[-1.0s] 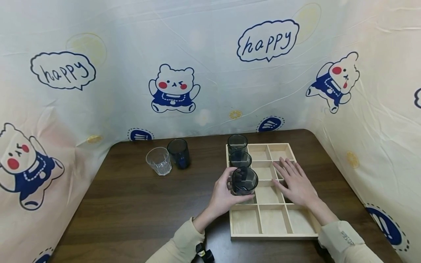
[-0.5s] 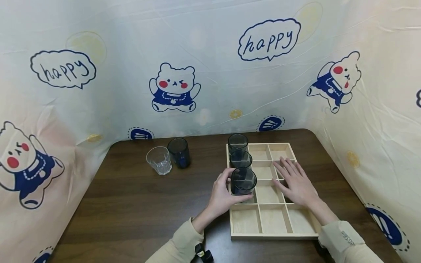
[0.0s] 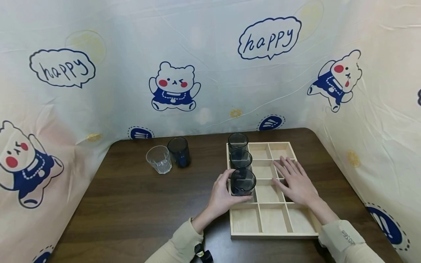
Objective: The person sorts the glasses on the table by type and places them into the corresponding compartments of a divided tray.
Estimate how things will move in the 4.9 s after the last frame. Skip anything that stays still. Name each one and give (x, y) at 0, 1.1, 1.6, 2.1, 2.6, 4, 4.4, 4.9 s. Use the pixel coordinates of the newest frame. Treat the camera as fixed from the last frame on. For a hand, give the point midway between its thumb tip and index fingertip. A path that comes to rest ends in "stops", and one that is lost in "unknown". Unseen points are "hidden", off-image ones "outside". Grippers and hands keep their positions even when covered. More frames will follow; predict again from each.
left hand: (239, 184) (238, 186) (225, 179) (197, 164) (179, 151) (171, 144) (173, 147) (179, 147)

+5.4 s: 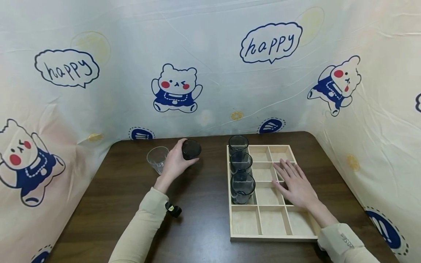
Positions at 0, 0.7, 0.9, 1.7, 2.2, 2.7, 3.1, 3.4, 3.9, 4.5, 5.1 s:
smoky gray glass: (191, 153) (192, 153) (193, 153) (193, 154) (195, 158) (201, 163) (208, 173) (213, 180) (221, 190) (239, 206) (247, 212)
left hand: (186, 149) (187, 149) (187, 148) (189, 147) (191, 149) (196, 155) (204, 164) (210, 172) (219, 183) (236, 208) (245, 214)

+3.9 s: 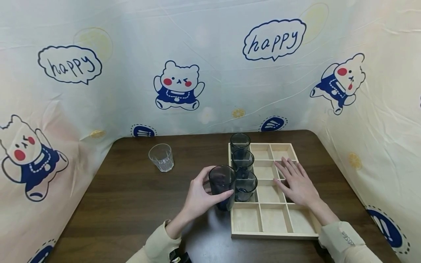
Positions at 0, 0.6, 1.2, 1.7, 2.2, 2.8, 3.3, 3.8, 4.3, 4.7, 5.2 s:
smoky gray glass: (223, 187) (240, 203) (249, 209) (248, 212) stops
left hand: (221, 181) (238, 205) (247, 211) (246, 214) (244, 213) (242, 215) (232, 204) (206, 171) (183, 153) (168, 147) (157, 147)

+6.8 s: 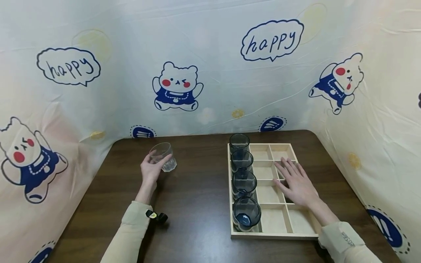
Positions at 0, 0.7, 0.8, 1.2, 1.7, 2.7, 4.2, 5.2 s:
clear faceted glass: (164, 157) (183, 147) (187, 146) (198, 143) (214, 134) (245, 127) (263, 141) (262, 147)
left hand: (156, 152) (174, 140) (177, 139) (190, 136) (206, 127) (238, 121) (257, 138) (256, 145)

